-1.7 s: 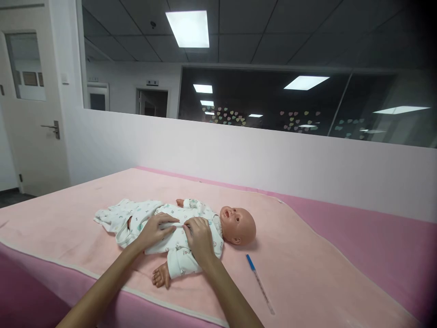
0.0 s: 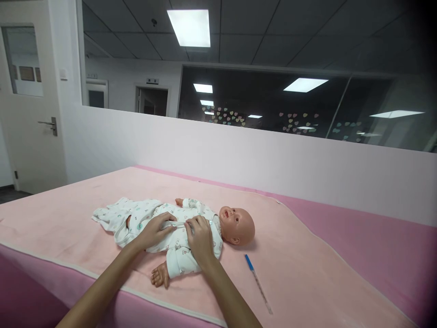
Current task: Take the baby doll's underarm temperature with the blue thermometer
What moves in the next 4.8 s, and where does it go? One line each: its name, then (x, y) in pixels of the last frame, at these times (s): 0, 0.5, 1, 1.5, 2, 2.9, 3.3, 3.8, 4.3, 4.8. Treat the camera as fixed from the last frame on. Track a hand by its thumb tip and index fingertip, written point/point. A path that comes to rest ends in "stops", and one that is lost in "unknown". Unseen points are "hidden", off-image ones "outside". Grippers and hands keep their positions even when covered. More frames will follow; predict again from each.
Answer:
blue-capped thermometer: (257, 282) (257, 282) (257, 282) (257, 282) (257, 282) (220, 230) (205, 209) (306, 182) (211, 176) (240, 186)
left hand: (175, 226)/(178, 224) (175, 232)/(175, 232) (175, 234)/(176, 235) (176, 227)/(177, 230) (172, 215)/(174, 209) (203, 217)/(207, 218) (190, 202)/(192, 203) (177, 194)/(191, 196) (184, 196)/(193, 202) (190, 199)/(196, 204)

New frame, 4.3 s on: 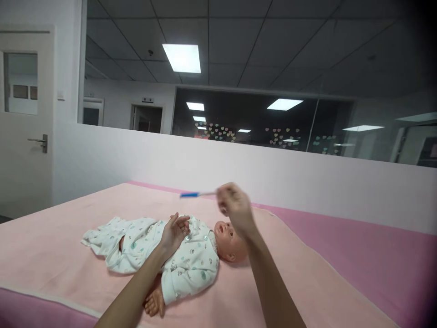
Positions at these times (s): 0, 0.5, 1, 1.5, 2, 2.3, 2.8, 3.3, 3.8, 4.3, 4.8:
blue-capped thermometer: (203, 194) (229, 202) (255, 210) (236, 290) (233, 288) stops
left hand: (179, 213)/(187, 218) (185, 215)/(191, 221) (195, 223)/(199, 227) (203, 239)/(206, 239) (198, 237)/(203, 236) (197, 233)/(197, 224) (199, 233)/(198, 220) (199, 236)/(204, 223) (200, 237)/(203, 226) (192, 227)/(195, 223) (187, 238)/(189, 237)
right hand: (222, 189)/(212, 196) (215, 194)/(212, 211) (264, 216)/(259, 216) (245, 293)/(245, 305) (202, 223)/(196, 222) (200, 237)/(194, 226) (201, 238)/(196, 226) (206, 239)/(201, 229) (208, 240)/(203, 229) (205, 238)/(198, 230) (192, 239)/(188, 241)

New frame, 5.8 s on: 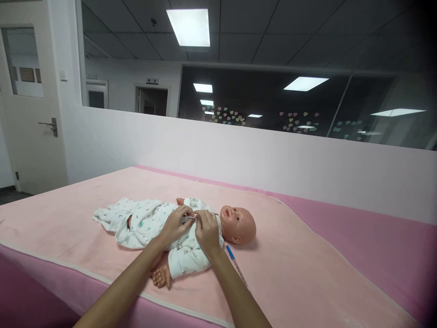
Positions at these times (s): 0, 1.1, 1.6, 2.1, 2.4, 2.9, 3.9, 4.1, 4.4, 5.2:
left hand: (193, 218)/(194, 219) (177, 221)/(178, 220) (176, 222)/(174, 221) (177, 221)/(172, 221) (177, 220)/(172, 222) (173, 222)/(175, 221) (203, 205)/(207, 205) (209, 220)/(210, 218) (202, 207)/(202, 211) (199, 205)/(200, 211)
right hand: (200, 217)/(193, 216) (202, 216)/(195, 213) (201, 216)/(194, 215) (201, 216)/(195, 215) (201, 217)/(194, 216) (201, 216)/(195, 216) (221, 212)/(216, 210) (242, 245)/(239, 245) (255, 285)/(252, 293) (206, 206)/(204, 205)

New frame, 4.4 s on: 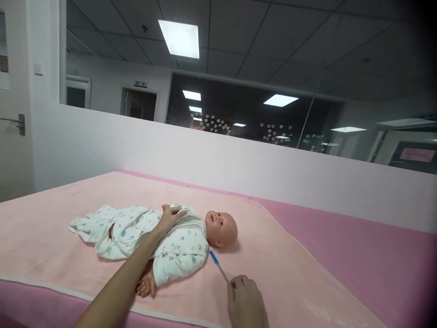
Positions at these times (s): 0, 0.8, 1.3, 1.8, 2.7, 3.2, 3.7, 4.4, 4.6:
left hand: (188, 211)/(189, 216) (186, 210)/(187, 215) (184, 209)/(191, 205) (177, 207)/(181, 209) (179, 216)/(180, 214) stops
right hand: (236, 282)/(232, 290) (192, 211)/(191, 210) (193, 214)/(191, 213) (194, 215)/(191, 214) (209, 229)/(205, 227) (232, 207)/(227, 219) (228, 210)/(218, 215) stops

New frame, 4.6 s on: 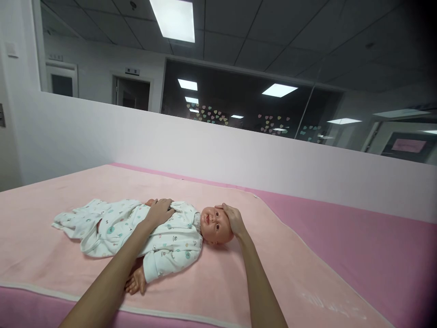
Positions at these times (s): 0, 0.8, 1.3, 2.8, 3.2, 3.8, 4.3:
left hand: (173, 208)/(175, 205) (173, 209)/(175, 205) (173, 209)/(175, 205) (190, 222)/(190, 218) (182, 201)/(184, 203) (184, 203)/(187, 204) (182, 201)/(183, 200)
right hand: (223, 204)/(216, 207) (222, 205)/(217, 207) (222, 205)/(217, 206) (232, 202)/(231, 197) (183, 219)/(178, 214) (186, 212)/(184, 211) (187, 208)/(183, 211)

